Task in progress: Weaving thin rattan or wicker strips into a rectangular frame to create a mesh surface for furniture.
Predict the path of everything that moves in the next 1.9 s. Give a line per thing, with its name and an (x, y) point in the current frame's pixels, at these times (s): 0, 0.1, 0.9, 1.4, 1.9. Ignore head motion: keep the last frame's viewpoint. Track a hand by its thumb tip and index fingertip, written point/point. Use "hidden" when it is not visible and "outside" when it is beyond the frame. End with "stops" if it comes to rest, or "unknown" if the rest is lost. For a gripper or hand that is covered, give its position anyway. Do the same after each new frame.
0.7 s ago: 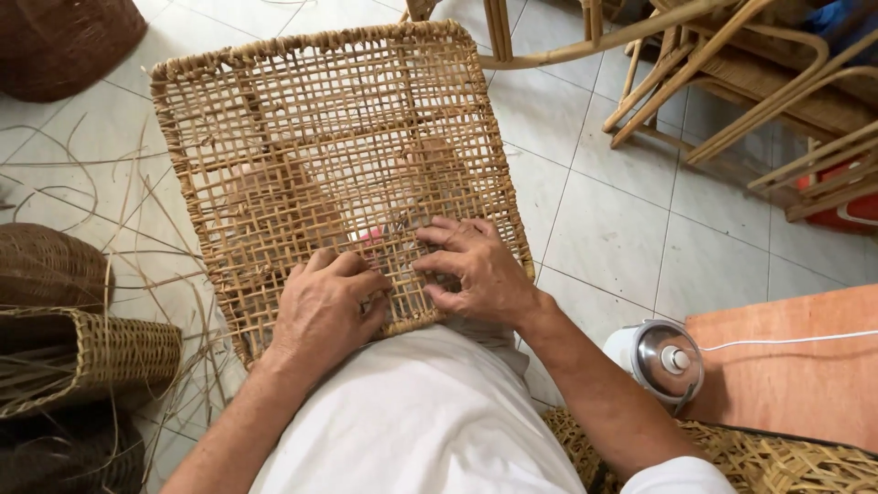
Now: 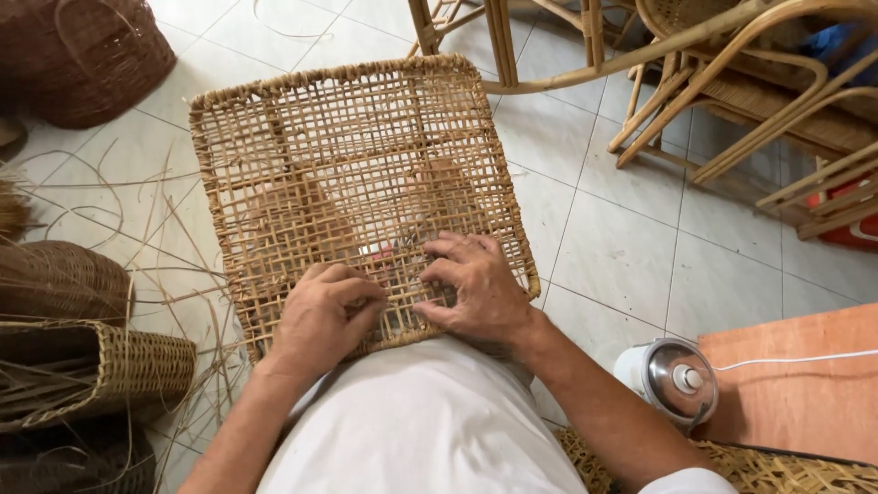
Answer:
woven rattan mesh frame: (364, 209) (360, 205) (367, 217) (382, 208) (377, 203)
left hand: (379, 310)/(382, 299) (382, 315)/(384, 298) (293, 324)/(283, 303) (252, 326)/(258, 326) (261, 339)/(269, 337)
right hand: (418, 305)/(421, 281) (412, 304)/(421, 282) (551, 253)/(544, 227) (494, 223)/(529, 192) (488, 223)/(522, 197)

